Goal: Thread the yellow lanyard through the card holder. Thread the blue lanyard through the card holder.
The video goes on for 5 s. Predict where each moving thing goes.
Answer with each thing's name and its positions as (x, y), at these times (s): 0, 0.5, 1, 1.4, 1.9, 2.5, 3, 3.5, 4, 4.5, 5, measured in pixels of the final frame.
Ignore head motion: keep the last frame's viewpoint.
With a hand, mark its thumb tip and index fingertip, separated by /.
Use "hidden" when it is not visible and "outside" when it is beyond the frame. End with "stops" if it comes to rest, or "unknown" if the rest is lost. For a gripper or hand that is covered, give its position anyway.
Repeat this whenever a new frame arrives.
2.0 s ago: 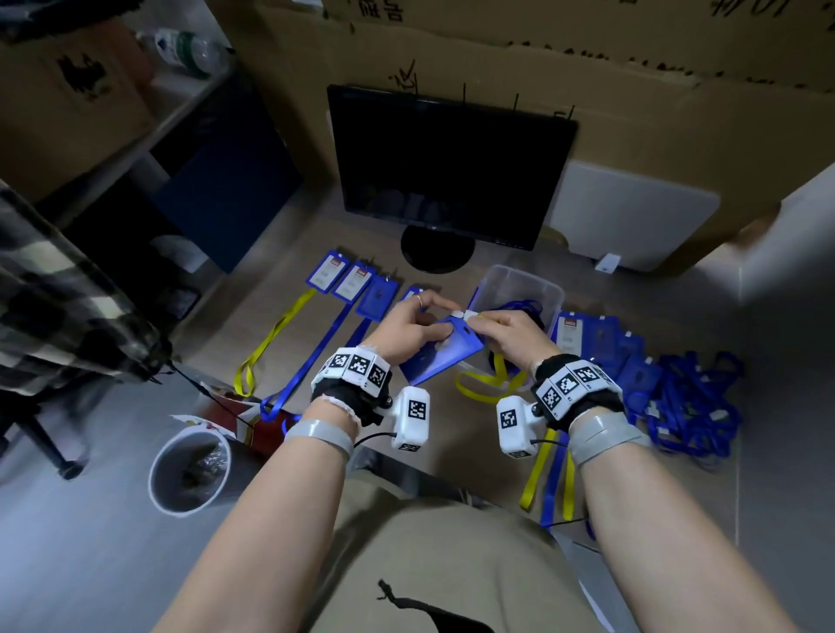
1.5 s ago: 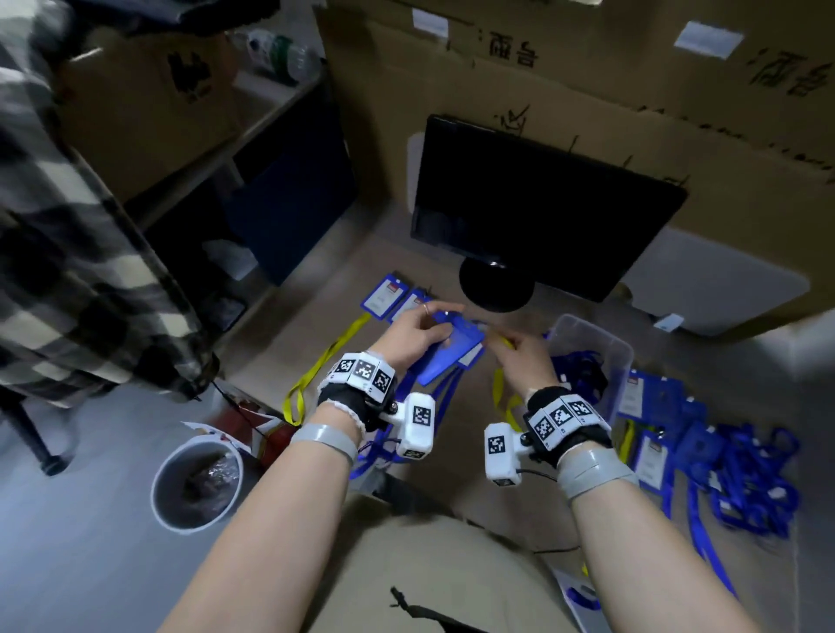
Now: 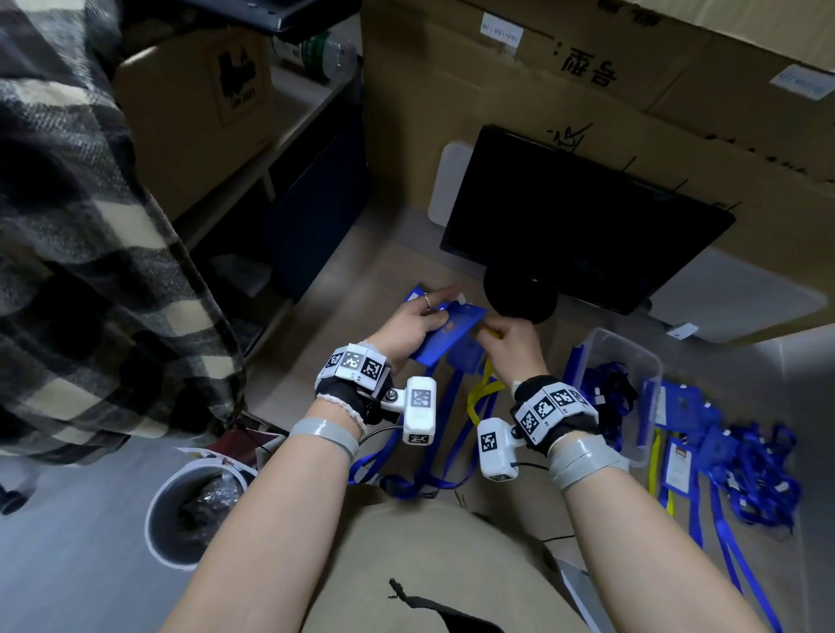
blue card holder: (449, 334) (438, 329) (443, 332) (443, 334) (436, 327) (431, 314) (389, 349) stops
yellow lanyard: (483, 392) (477, 394) (481, 394) (483, 393) (464, 400) (384, 375) (335, 414) (343, 414) stops
blue card holder with white card: (678, 467) (678, 467) (678, 467) (678, 467) (678, 467) (678, 467) (678, 467) (678, 467) (678, 467) (683, 451) (678, 446)
blue lanyard: (694, 512) (694, 512) (694, 512) (694, 512) (694, 512) (694, 512) (694, 512) (694, 512) (694, 512) (694, 512) (710, 531)
left hand: (445, 315)/(459, 291) (445, 306)/(446, 296) (452, 313)/(456, 295) (449, 316)/(455, 296) (450, 308)/(448, 317) (376, 345)/(374, 369) (316, 429)/(319, 431) (459, 376)/(461, 374) (618, 431)/(623, 426) (658, 435)/(643, 427) (702, 425)/(682, 421)
right hand: (471, 324)/(464, 328) (459, 319)/(454, 316) (467, 319)/(462, 314) (469, 320)/(460, 318) (447, 351)/(442, 341) (432, 339)/(430, 349) (384, 372)/(379, 379) (512, 386)/(505, 382) (717, 477)/(700, 475) (709, 472)/(699, 464) (715, 466)/(721, 446)

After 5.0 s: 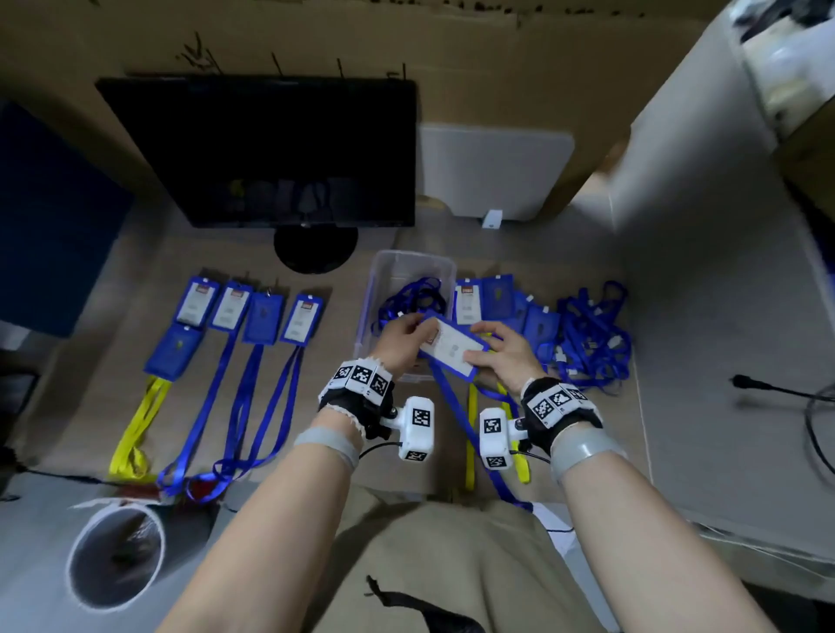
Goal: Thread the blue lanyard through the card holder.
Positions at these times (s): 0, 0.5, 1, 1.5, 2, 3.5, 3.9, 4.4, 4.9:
blue card holder with white card: (453, 347) (387, 317) (365, 318) (398, 316) (405, 344) (306, 330) (308, 339) (294, 320) (354, 343)
blue lanyard: (467, 424) (362, 434) (347, 445) (415, 424) (450, 455) (326, 443) (321, 445) (400, 349) (381, 323)
left hand: (438, 323)/(435, 324) (338, 325)/(348, 328) (333, 346)/(335, 305) (391, 318)/(395, 342) (398, 361)/(407, 336) (292, 308)/(300, 296) (289, 321)/(291, 310) (268, 291)/(271, 305) (351, 307)/(341, 331)
right hand: (464, 358)/(469, 335) (391, 324)/(407, 305) (350, 314)/(354, 319) (395, 339)/(399, 308) (423, 341)/(412, 335) (305, 306)/(308, 324) (280, 303)/(306, 322) (412, 380)/(408, 393) (414, 332)/(439, 323)

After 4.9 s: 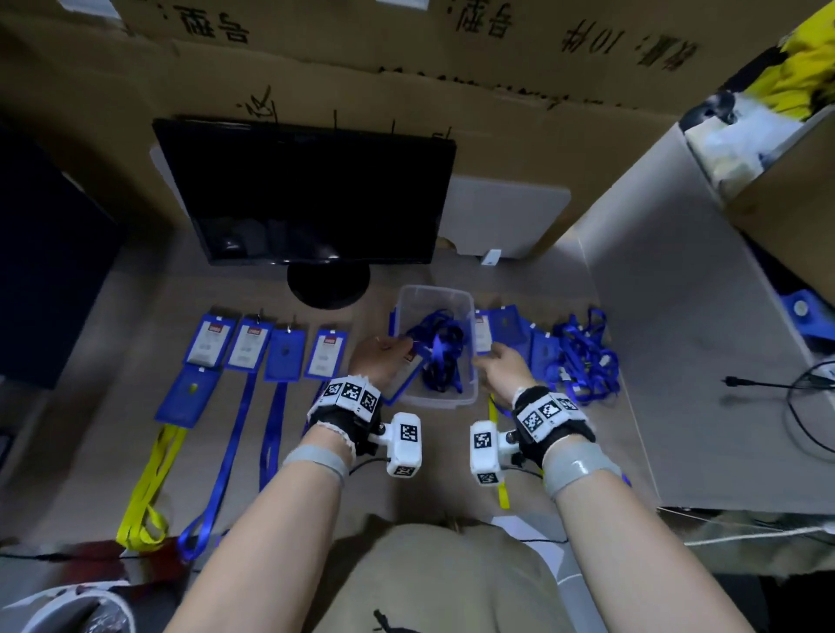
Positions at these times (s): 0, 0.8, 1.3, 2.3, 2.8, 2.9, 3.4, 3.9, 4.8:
blue card holder with white card: (402, 372) (483, 390) (492, 375) (514, 409) (522, 397) (523, 402) (503, 402) (465, 382) (396, 351)
blue lanyard: hidden (595, 365) (569, 398) (586, 432) (604, 426) (593, 434) (572, 421) (531, 430) (414, 450)
left hand: (409, 336)/(404, 359) (503, 378)/(492, 364) (514, 356)/(505, 345) (537, 393)/(533, 385) (559, 383)/(556, 367) (569, 388)/(563, 370) (539, 391)/(544, 373) (487, 377)/(493, 356) (390, 333)/(391, 339)
right hand: (468, 357)/(481, 348) (566, 388)/(561, 390) (578, 370)/(573, 365) (558, 373)/(562, 400) (582, 360)/(578, 379) (581, 369)/(578, 387) (557, 375)/(552, 391) (496, 392)/(492, 402) (410, 413)/(405, 394)

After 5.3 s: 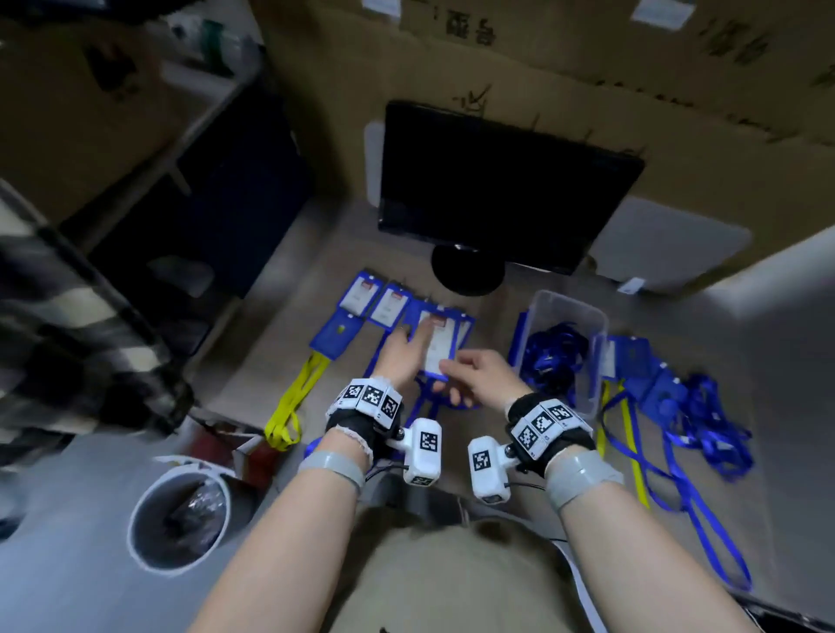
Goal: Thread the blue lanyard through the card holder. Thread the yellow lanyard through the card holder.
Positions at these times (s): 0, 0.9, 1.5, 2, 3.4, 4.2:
blue card holder with white card: (440, 345) (375, 348) stops
blue lanyard: (428, 398) (361, 384) (336, 416) stops
blue card holder with white card: (609, 358) (609, 358) (609, 358) (609, 358) (600, 399) (577, 407)
yellow lanyard: (603, 418) (603, 418) (603, 418) (618, 493) (708, 440) (662, 438)
left hand: (434, 318)/(428, 344) (379, 374)/(377, 370) (601, 384)/(601, 389) (579, 384)/(571, 385) (686, 404)/(674, 399) (666, 413)/(645, 382)
right hand: (442, 362)/(448, 375) (426, 382)/(423, 375) (635, 426)/(631, 423) (589, 391)/(585, 384) (713, 388)/(701, 378) (661, 389)/(659, 390)

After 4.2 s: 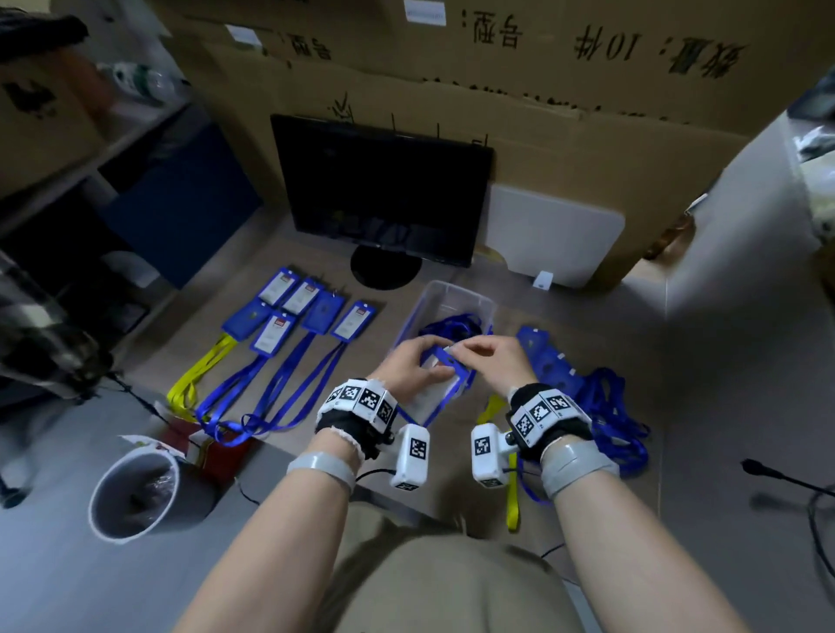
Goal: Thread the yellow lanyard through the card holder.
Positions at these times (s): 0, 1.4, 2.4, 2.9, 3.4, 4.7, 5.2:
blue card holder with white card: (437, 386) (488, 392) (499, 390) (534, 412) (550, 396) (520, 390) (489, 380)
yellow lanyard: (491, 410) (437, 335) stops
blue lanyard: hidden (576, 444) (567, 427) (567, 454) (573, 449) (544, 441) (524, 425)
left hand: (453, 371)/(449, 346) (519, 364)/(497, 371) (526, 361)/(509, 361) (577, 410)/(571, 409) (589, 372)/(577, 375) (549, 363)/(534, 374) (514, 354)/(500, 363)
right hand: (455, 349)/(452, 351) (564, 432)/(559, 436) (586, 398)/(586, 409) (605, 409)/(602, 414) (603, 410)/(614, 424) (553, 381)/(555, 371) (516, 367)/(526, 345)

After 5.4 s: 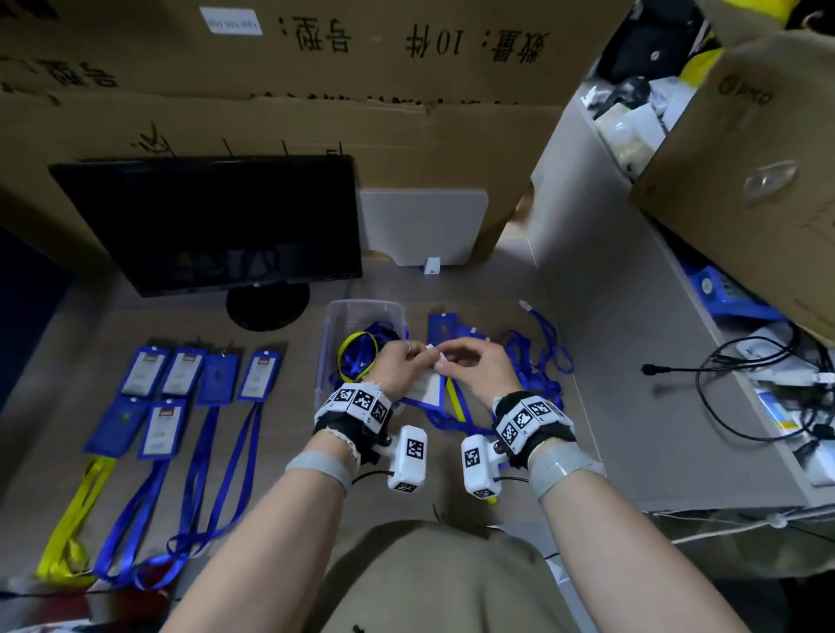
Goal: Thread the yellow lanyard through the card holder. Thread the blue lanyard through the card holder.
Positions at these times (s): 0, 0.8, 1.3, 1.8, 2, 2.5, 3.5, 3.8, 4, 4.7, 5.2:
blue card holder with white card: (424, 385) (429, 370) (393, 376) (330, 384) (282, 396) (197, 407) (202, 435) stops
blue lanyard: (463, 418) (465, 385) (446, 396) (386, 414) (345, 433) (188, 482) (184, 523) stops
blue card holder: (481, 360) (481, 360) (481, 360) (481, 360) (481, 360) (481, 360) (481, 360) (481, 360) (482, 358) (447, 364) (399, 369)
blue lanyard: hidden hidden hidden (453, 417) (453, 417) (453, 417) (453, 417) (453, 417) (453, 417) (490, 394) (444, 400)
left hand: (438, 350)/(434, 366) (451, 353)/(435, 326) (385, 355)/(392, 337) (335, 357)/(337, 362) (282, 366)/(290, 372) (150, 496)/(164, 508) (328, 389)/(336, 389) (394, 365)/(398, 370) (414, 363)/(417, 369) (460, 339)/(457, 342) (410, 348)/(408, 338)
right hand: (439, 367)/(438, 352) (443, 329)/(435, 324) (414, 347)/(405, 343) (357, 376)/(346, 376) (298, 403)/(309, 413) (208, 417)/(210, 423) (387, 370)/(382, 373) (457, 370)/(456, 374) (464, 372)/(466, 369) (465, 365)/(461, 334) (412, 380)/(414, 379)

